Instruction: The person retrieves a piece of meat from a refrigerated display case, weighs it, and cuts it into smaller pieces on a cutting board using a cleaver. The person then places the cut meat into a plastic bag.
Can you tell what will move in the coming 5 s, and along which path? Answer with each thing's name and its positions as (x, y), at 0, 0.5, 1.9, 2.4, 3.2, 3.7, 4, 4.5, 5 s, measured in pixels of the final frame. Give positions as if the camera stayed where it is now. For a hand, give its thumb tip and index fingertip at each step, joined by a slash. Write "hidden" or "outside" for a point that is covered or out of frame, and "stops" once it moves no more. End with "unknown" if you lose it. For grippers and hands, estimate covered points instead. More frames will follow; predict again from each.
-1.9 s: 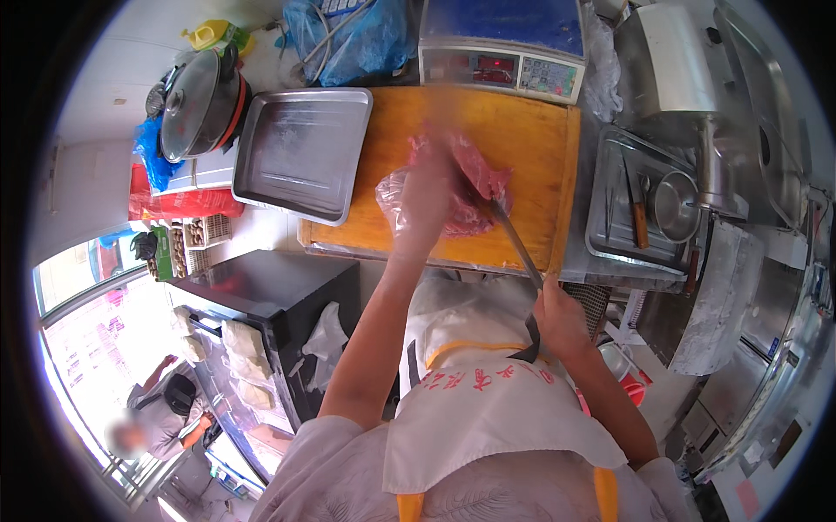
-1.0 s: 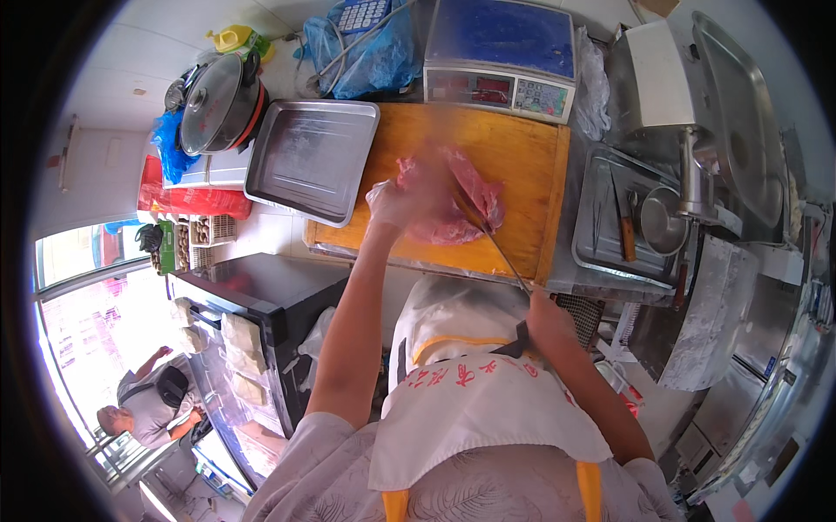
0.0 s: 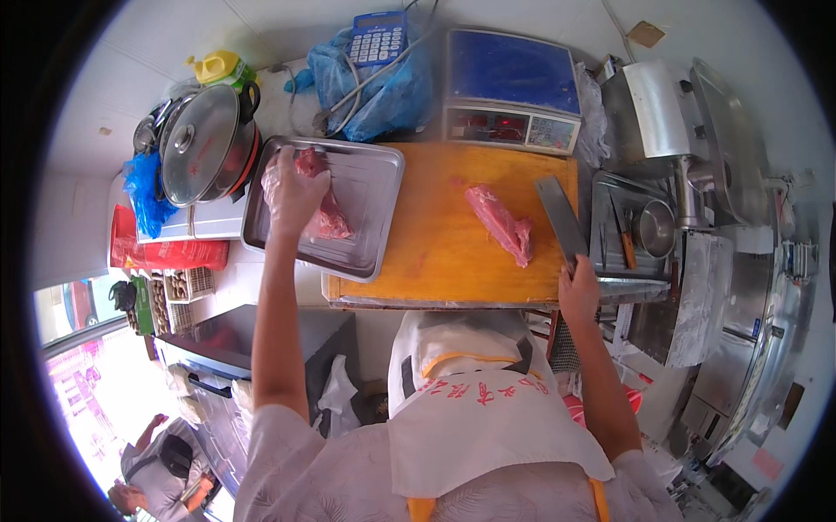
left hand: (321, 176)/(300, 155) (427, 253)/(428, 251) (371, 401)/(366, 401) (368, 402)/(365, 392) (366, 410)/(366, 399) (373, 406)/(372, 398) (377, 402)/(378, 400) stops
right hand: (565, 273)/(577, 260) (553, 268)/(564, 252) (409, 382)/(413, 379) (376, 398)/(367, 399) (381, 399)/(378, 394) (381, 401)/(379, 393) (378, 396)/(376, 387) (380, 398)/(378, 395) (376, 399)/(379, 396)

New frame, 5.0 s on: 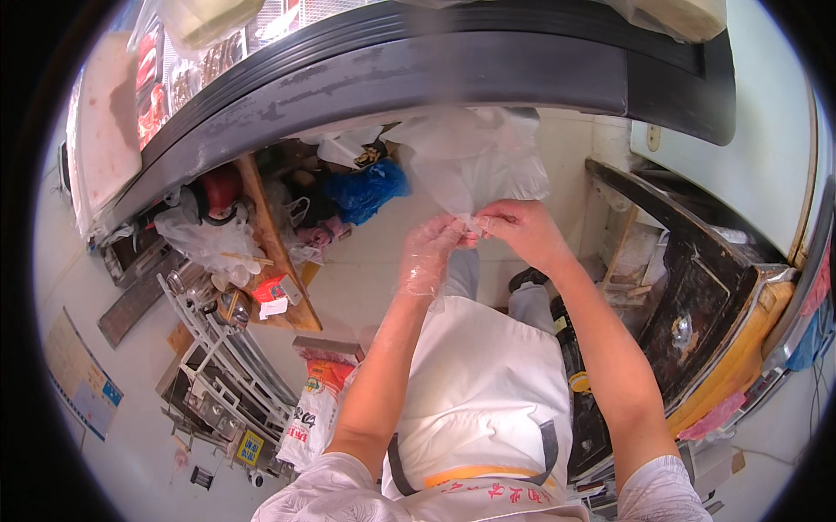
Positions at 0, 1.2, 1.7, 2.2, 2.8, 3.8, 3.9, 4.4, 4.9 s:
thin translucent plastic bag: (473, 167) (493, 194) (504, 309) (595, 414) (561, 245) hidden hidden hidden hidden
small steel bowl: hidden hidden hidden (635, 465) (635, 465) (707, 458) (709, 458) (710, 462) (766, 400)
left hand: (460, 223)/(472, 224) (475, 259)/(472, 245) (502, 323)/(499, 320) (560, 434)/(549, 415) (559, 276)/(572, 269) unknown
right hand: (482, 226)/(481, 223) (513, 253)/(515, 252) (498, 363)/(498, 357) (637, 413)/(634, 400) (622, 469)/(618, 463) (682, 466)/(680, 463) (684, 466)/(681, 463) (680, 470)/(680, 468) (752, 401)/(742, 399)

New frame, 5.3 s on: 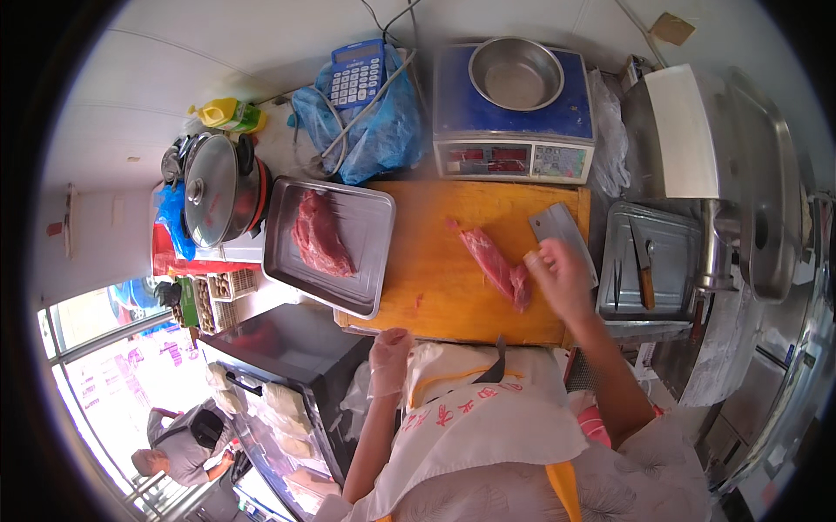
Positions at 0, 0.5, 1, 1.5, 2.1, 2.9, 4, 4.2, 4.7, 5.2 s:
narrow strip of raw meat: (495, 266) (483, 260) (453, 281) (428, 290) (471, 56) (519, 72) (519, 72) (519, 72) (526, 71) (493, 62)
left hand: (407, 337)/(405, 332) (489, 271)/(489, 277) (466, 297)/(463, 279) (442, 304)/(436, 285) (471, 95)/(467, 78) (504, 30)/(481, 28) (470, 62)/(468, 45) (524, 71)/(506, 60) (535, 78)/(530, 68) (500, 64)/(487, 59)
right hand: (533, 259)/(546, 249) (493, 301)/(503, 285) (569, 204)/(574, 183) (564, 198)/(568, 174) (583, 254)/(588, 239) (603, 262)/(605, 251) (604, 268)/(607, 257) (601, 268)/(604, 256) (599, 251)/(602, 239) (562, 204)/(561, 193)

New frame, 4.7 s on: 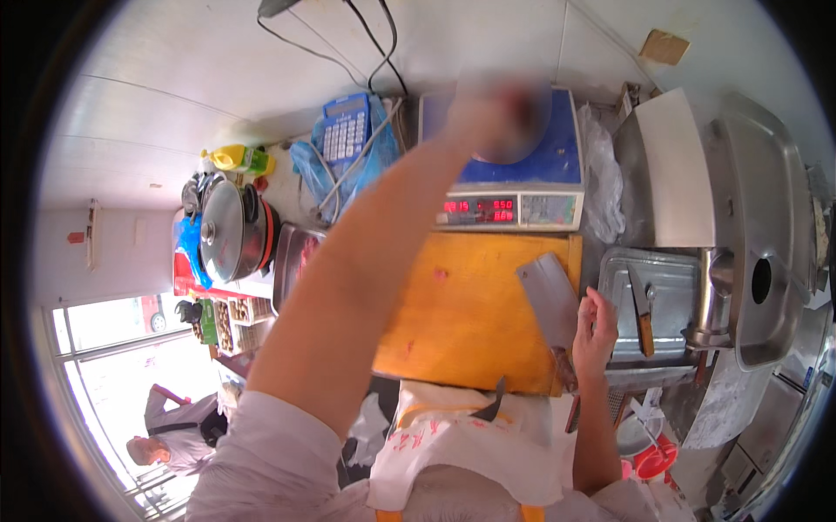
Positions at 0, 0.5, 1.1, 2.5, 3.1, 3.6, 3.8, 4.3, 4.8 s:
narrow strip of raw meat: (507, 115) (474, 108) (456, 87) (455, 354) stops
small steel bowl: (504, 123) (504, 123) (475, 141) (446, 188) (505, 126) (679, 320) (685, 317) (680, 329) (680, 329)
left hand: (513, 124)/(510, 111) (478, 111)/(467, 107) (451, 111)/(459, 92) (428, 370)/(452, 366) (434, 408)/(444, 393) (425, 403)/(443, 386) (421, 396)/(444, 371) (419, 402)/(441, 366) (409, 381)/(412, 346)
right hand: (587, 302)/(591, 289) (543, 259)/(544, 247) (521, 143)/(529, 143) (453, 386)/(468, 367) (529, 126)/(549, 133) (681, 344)/(683, 342) (683, 343)/(683, 349) (446, 429)/(458, 422) (436, 430)/(439, 431)

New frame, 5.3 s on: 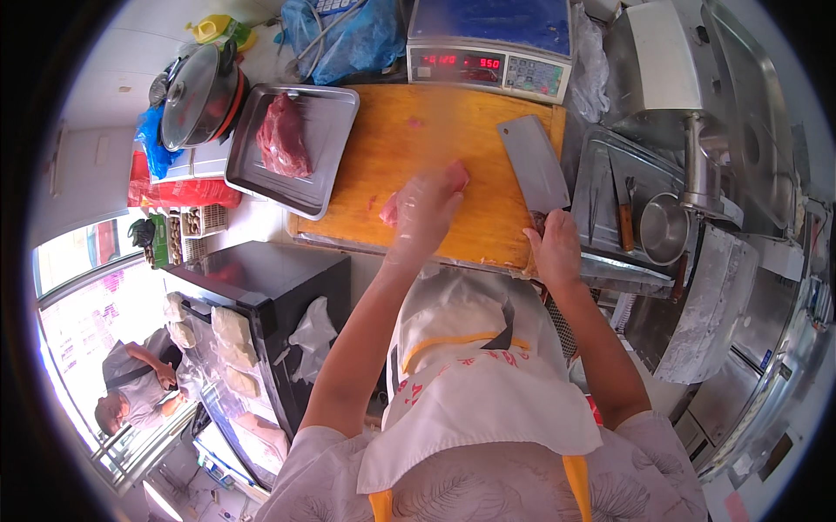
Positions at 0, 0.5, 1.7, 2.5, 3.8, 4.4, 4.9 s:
steel cleaver with wooden handle: (536, 168) (495, 163) (468, 176) (470, 148) (454, 205) (467, 131) (432, 200)
narrow strip of raw meat: (426, 193) (423, 193) (425, 196) (416, 199) (409, 204) (412, 203) (396, 203)
left hand: (458, 198)/(452, 181) (454, 191)/(449, 184) (433, 199)/(433, 187) (422, 198)/(420, 187) (416, 197)/(412, 188) (414, 197)/(413, 185) (397, 188)/(403, 199)
right hand: (534, 230)/(549, 221) (519, 223)/(532, 226) (496, 227)/(508, 220) (489, 200)/(502, 193) (478, 256)/(488, 242) (474, 186)/(488, 186) (455, 255)/(466, 236)

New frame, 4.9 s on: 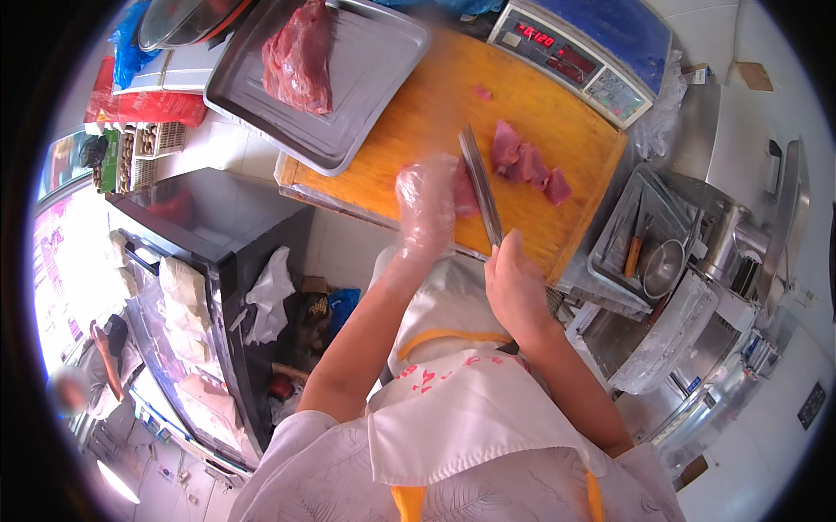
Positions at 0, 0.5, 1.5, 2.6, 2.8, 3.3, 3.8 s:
steel cleaver with wooden handle: (481, 189) (520, 126) (482, 154) (466, 157) (472, 160) (516, 169) (473, 176)
left hand: (457, 170)/(458, 183) (453, 177)/(455, 178) (466, 198)/(455, 184) (433, 184)/(440, 160) (437, 181)/(444, 153) (424, 190)/(414, 187) (448, 178)/(447, 166)
right hand: (491, 256)/(507, 238) (509, 174)/(519, 177) (496, 211)/(510, 192) (445, 294)/(494, 244) (457, 279)/(491, 242) (526, 234)/(540, 237) (498, 240)/(510, 224)

